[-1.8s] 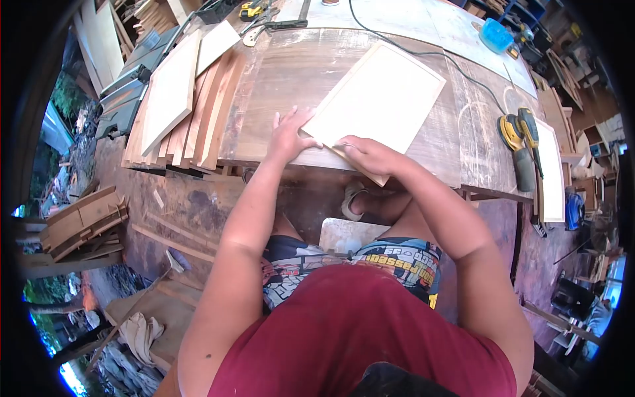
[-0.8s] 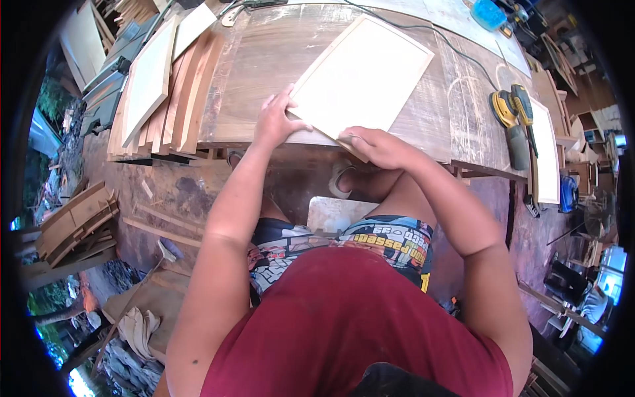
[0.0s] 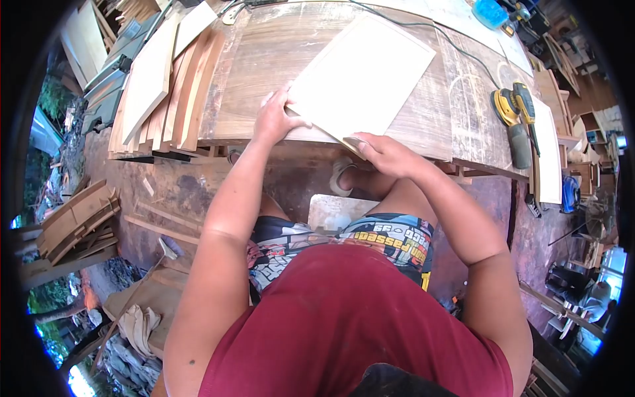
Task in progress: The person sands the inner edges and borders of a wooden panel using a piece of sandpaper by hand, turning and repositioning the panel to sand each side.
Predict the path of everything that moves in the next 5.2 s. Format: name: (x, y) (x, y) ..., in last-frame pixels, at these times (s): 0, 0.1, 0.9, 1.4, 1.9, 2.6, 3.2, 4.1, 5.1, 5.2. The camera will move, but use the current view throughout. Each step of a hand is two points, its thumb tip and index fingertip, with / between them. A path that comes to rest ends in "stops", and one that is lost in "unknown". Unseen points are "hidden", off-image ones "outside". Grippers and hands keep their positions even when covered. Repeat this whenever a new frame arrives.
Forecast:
white panel with wooden border: (362, 79) (362, 79) (363, 78) (361, 78) (341, 75) (326, 64) (350, 63) (369, 75) stops
folded piece of sandpaper: (353, 142) (361, 147) (315, 119) (301, 112) (306, 112) (301, 110) (305, 114) (313, 118) (301, 113) (318, 120)
left hand: (307, 122)/(293, 96) (307, 122)/(292, 100) (310, 122)/(290, 81) (307, 121)/(288, 76) (231, 173)/(226, 178) (237, 168)/(234, 170) (238, 165)/(235, 178) (296, 115)/(296, 89) stops
right hand: (363, 143)/(353, 139) (366, 146)/(357, 142) (323, 118)/(318, 117) (306, 105)/(299, 101) (307, 116)/(299, 101) (304, 121)/(294, 102) (308, 125)/(298, 103) (314, 123)/(303, 109) (307, 115)/(297, 105) (322, 121)/(310, 112)

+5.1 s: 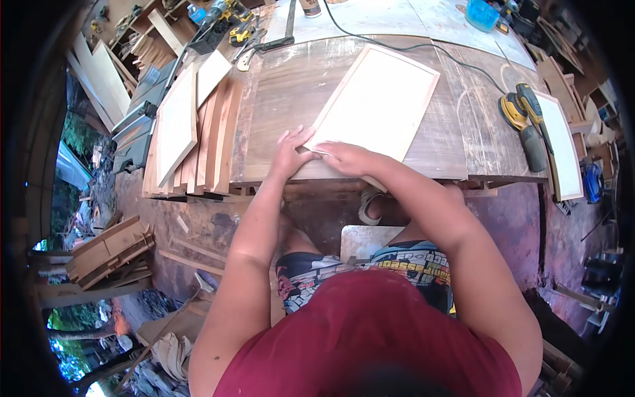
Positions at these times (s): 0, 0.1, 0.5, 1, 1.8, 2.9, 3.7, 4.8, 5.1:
white panel with wooden border: (375, 109) (374, 109) (375, 110) (379, 114) (380, 117) (381, 118) (385, 118) (350, 118) (348, 117)
folded piece of sandpaper: (320, 153) (336, 159) (342, 160) (362, 175) (374, 187) (366, 149) (423, 160) (288, 145) (297, 148)
left hand: (318, 154)/(312, 128) (318, 154)/(312, 128) (319, 155)/(313, 128) (324, 158)/(317, 136) (324, 157)/(312, 139) (328, 165)/(313, 150) (349, 140)/(341, 124) (300, 147)/(272, 114) (298, 150)/(285, 123)
right hand: (326, 155)/(316, 146) (339, 160)/(329, 151) (343, 161)/(332, 152) (368, 176)/(357, 169) (383, 192)/(374, 179) (372, 155)/(359, 145) (432, 155)/(425, 142) (299, 148)/(287, 142) (307, 151)/(294, 145)

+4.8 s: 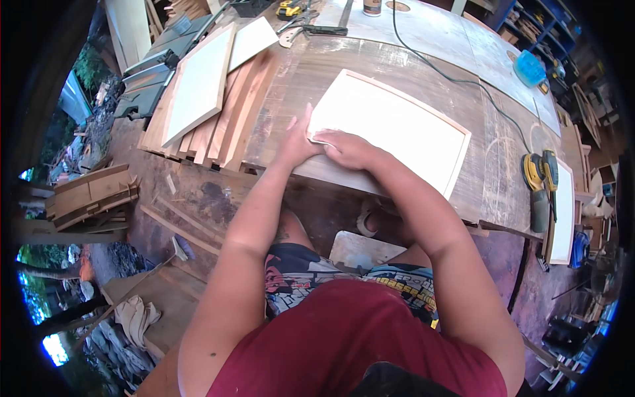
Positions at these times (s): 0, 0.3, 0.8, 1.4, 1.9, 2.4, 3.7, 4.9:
white panel with wooden border: (390, 134) (389, 132) (392, 136) (404, 137) (402, 137) (393, 135) stops
folded piece of sandpaper: (319, 141) (329, 147) (316, 143) (330, 150) (333, 148) (338, 149) (326, 141) hidden
left hand: (330, 147)/(310, 103) (326, 148)/(320, 117) (321, 144)/(316, 116) (321, 146)/(320, 116) stops
right hand: (331, 148)/(319, 138) (339, 154)/(326, 143) (324, 150)/(311, 135) (334, 158)/(333, 155) (336, 156)/(328, 146) (338, 153)/(330, 142) (328, 147)/(323, 137) unknown

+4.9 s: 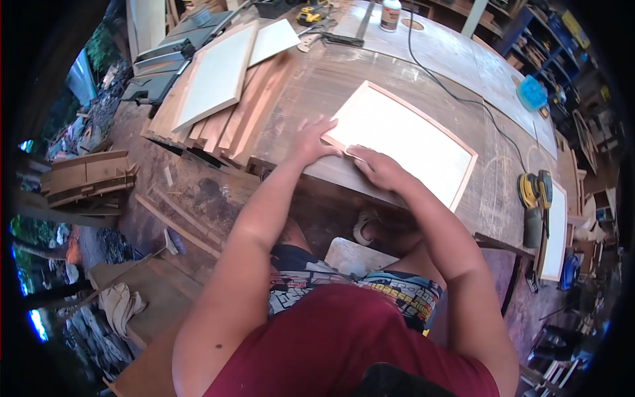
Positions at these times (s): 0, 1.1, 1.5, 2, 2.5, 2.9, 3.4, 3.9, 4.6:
folded piece of sandpaper: hidden (347, 152) (344, 149) (338, 145) (334, 143) (336, 145) (331, 143) stops

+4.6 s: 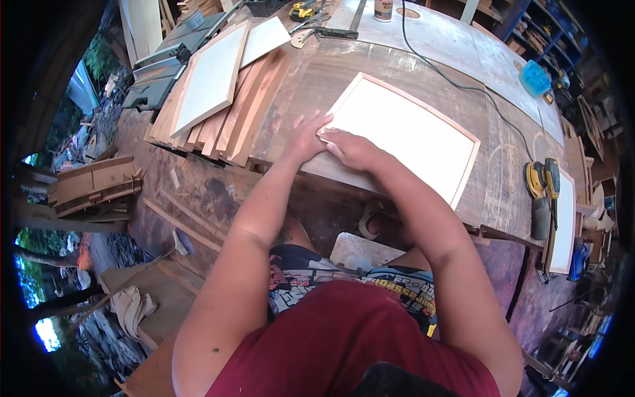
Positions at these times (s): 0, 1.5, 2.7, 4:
folded piece of sandpaper: (326, 138) (339, 144) (342, 147) (325, 136)
right hand: (330, 145)/(325, 135) (339, 149)/(334, 138) (344, 150)/(337, 138) (332, 144)/(326, 133)

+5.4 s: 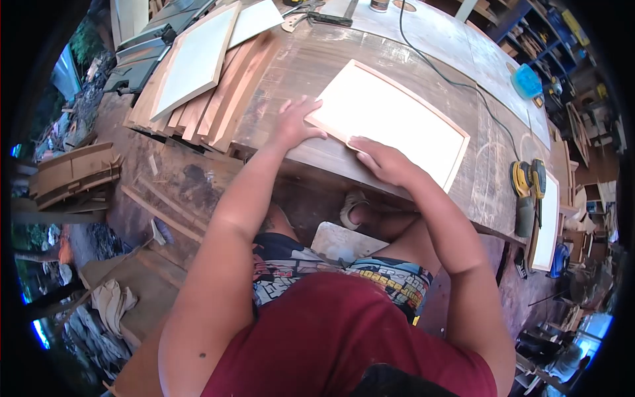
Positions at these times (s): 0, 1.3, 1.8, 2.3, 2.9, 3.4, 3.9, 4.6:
white panel with wooden border: (391, 127) (400, 137) (402, 138) (387, 130) (387, 133) (386, 132) (396, 134) (393, 132)
folded piece of sandpaper: (354, 146) (390, 182) (377, 155) (359, 139) (369, 151) (396, 178) (379, 163) (366, 166)
left hand: (324, 133)/(320, 100) (325, 137)/(315, 114) (350, 154)/(346, 136) (345, 147)/(338, 121) (345, 150)/(335, 109) (344, 148)/(330, 103) (345, 148)/(331, 104) (332, 140)/(333, 112)
right hand: (358, 152)/(351, 140) (394, 186)/(387, 166) (382, 158)/(376, 148) (362, 142)/(359, 135) (374, 153)/(369, 145) (401, 176)/(395, 167) (383, 165)/(375, 157) (374, 174)/(363, 152)

